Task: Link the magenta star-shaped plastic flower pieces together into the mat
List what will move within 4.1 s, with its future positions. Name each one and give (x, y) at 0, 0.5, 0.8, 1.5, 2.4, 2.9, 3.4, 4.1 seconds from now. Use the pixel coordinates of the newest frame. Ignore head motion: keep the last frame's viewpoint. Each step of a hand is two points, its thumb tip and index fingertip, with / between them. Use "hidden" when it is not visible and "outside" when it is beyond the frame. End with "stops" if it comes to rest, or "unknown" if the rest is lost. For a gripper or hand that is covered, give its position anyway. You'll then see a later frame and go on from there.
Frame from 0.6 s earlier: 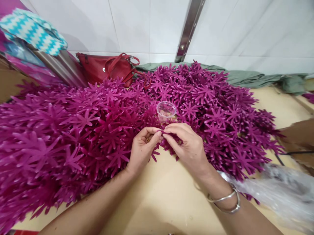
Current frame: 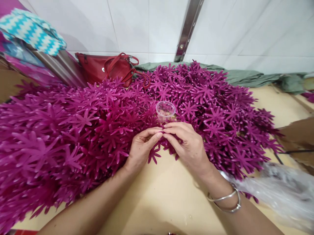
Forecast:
magenta star-shaped plastic flower piece: hidden hidden hidden hidden (168, 127) (163, 131) stops
left hand: (162, 134)/(162, 131) (163, 134)/(162, 131) (157, 130)/(155, 133) (150, 126)/(147, 131) (151, 128)/(146, 122) (159, 132)/(159, 131) (161, 133)/(162, 133) (156, 129)/(156, 125)
right hand: (165, 134)/(163, 133) (166, 133)/(163, 134) (172, 128)/(170, 129) (187, 117)/(183, 117) (169, 129)/(173, 114) (164, 134)/(164, 133) (168, 130)/(167, 137) (167, 129)/(175, 145)

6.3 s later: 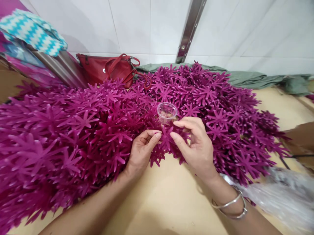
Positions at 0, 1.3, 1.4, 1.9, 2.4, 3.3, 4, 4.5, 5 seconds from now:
left hand: (162, 133)/(160, 134) (159, 131)/(157, 132) (160, 132)/(158, 134) (162, 135)/(163, 134) (160, 132)/(160, 132) (150, 127)/(147, 127) (150, 126)/(147, 124) (152, 129)/(146, 125) (156, 129)/(153, 127)
right hand: (171, 132)/(173, 124) (168, 133)/(175, 133) (167, 136)/(176, 133) (169, 133)/(166, 132) (173, 128)/(172, 131) (175, 127)/(178, 127) (168, 133)/(163, 135) (173, 131)/(169, 128) (168, 133)/(170, 126)

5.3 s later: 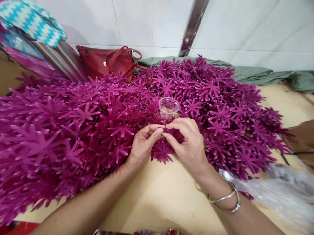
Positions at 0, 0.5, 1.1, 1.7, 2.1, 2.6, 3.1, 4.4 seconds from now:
magenta star-shaped plastic flower piece: hidden hidden (182, 119) (174, 126) (165, 127) stops
left hand: (164, 129)/(163, 127) (165, 130)/(164, 129) (153, 122)/(148, 122) (160, 126)/(161, 120) (159, 126)/(157, 127) (153, 122)/(150, 125) (163, 128)/(161, 129) (163, 128)/(164, 125)
right hand: (165, 132)/(166, 128) (170, 128)/(172, 128) (195, 109)/(186, 113) (172, 125)/(175, 126) (169, 127)/(175, 133) (174, 123)/(178, 136) (168, 129)/(170, 125) (170, 128)/(170, 129)

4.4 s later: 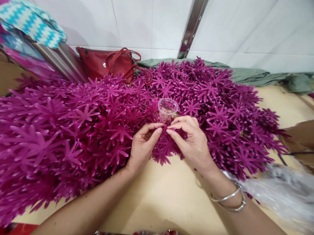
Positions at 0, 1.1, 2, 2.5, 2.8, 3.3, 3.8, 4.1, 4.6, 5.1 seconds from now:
magenta star-shaped plastic flower piece: hidden hidden hidden hidden hidden hidden hidden hidden (179, 118) (172, 127)
left hand: (162, 129)/(163, 126) (160, 127)/(155, 125) (164, 133)/(159, 118) (156, 125)/(149, 114) (164, 130)/(157, 120) (164, 131)/(156, 124) (164, 132)/(159, 125) (163, 130)/(158, 125) (164, 131)/(159, 122) (166, 137)/(165, 128)
right hand: (169, 129)/(169, 130) (176, 122)/(181, 134) (166, 130)/(169, 134) (165, 135)/(171, 130) (166, 131)/(170, 124) (166, 132)/(168, 126) (169, 129)/(169, 129) (178, 121)/(181, 122) (190, 113)/(182, 116) (171, 126)/(175, 129)

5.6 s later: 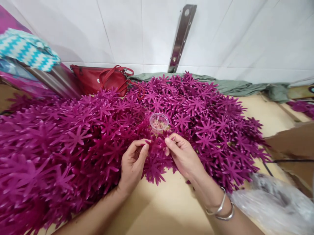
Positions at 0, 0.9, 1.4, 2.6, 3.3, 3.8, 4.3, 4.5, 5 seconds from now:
mat of linked magenta flowers: (73, 157) (72, 156) (73, 156) (71, 159) (72, 158) (66, 158) (78, 154) stops
left hand: (147, 145)/(148, 145) (148, 143)/(145, 142) (150, 144)/(146, 143) (152, 149)/(151, 150) (150, 151)/(149, 146) (152, 155)/(154, 149) (154, 152)/(156, 146) (153, 153)/(156, 148) (178, 174)/(185, 169)
right hand: (165, 139)/(169, 147) (166, 139)/(166, 140) (168, 139)/(167, 142) (161, 146)/(164, 152) (148, 126)/(143, 117) (144, 102)/(139, 100) (175, 113)/(171, 109) (207, 124)/(207, 115) (204, 134)/(198, 136)

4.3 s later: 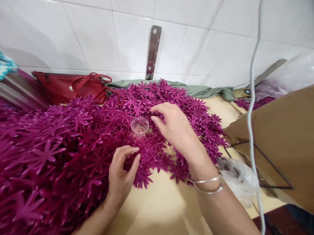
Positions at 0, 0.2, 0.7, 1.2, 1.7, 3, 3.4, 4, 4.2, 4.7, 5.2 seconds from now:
magenta star-shaped plastic flower piece: hidden hidden (171, 127) (145, 161) (120, 152) hidden hidden (123, 151) (123, 152) (127, 173) (122, 169)
left hand: (137, 156)/(138, 150) (136, 157)/(138, 151) (160, 171)/(166, 166) (141, 161)/(145, 156) (119, 150)/(119, 149) unknown
right hand: (152, 116)/(148, 113) (180, 123)/(179, 116) (177, 132)/(173, 134) (163, 155)/(160, 155) (160, 148)/(157, 140) (164, 139)/(158, 134) (123, 134)/(134, 134) (128, 129)/(135, 130) (140, 127)/(136, 129) (149, 186)/(142, 177) (155, 148)/(152, 144)

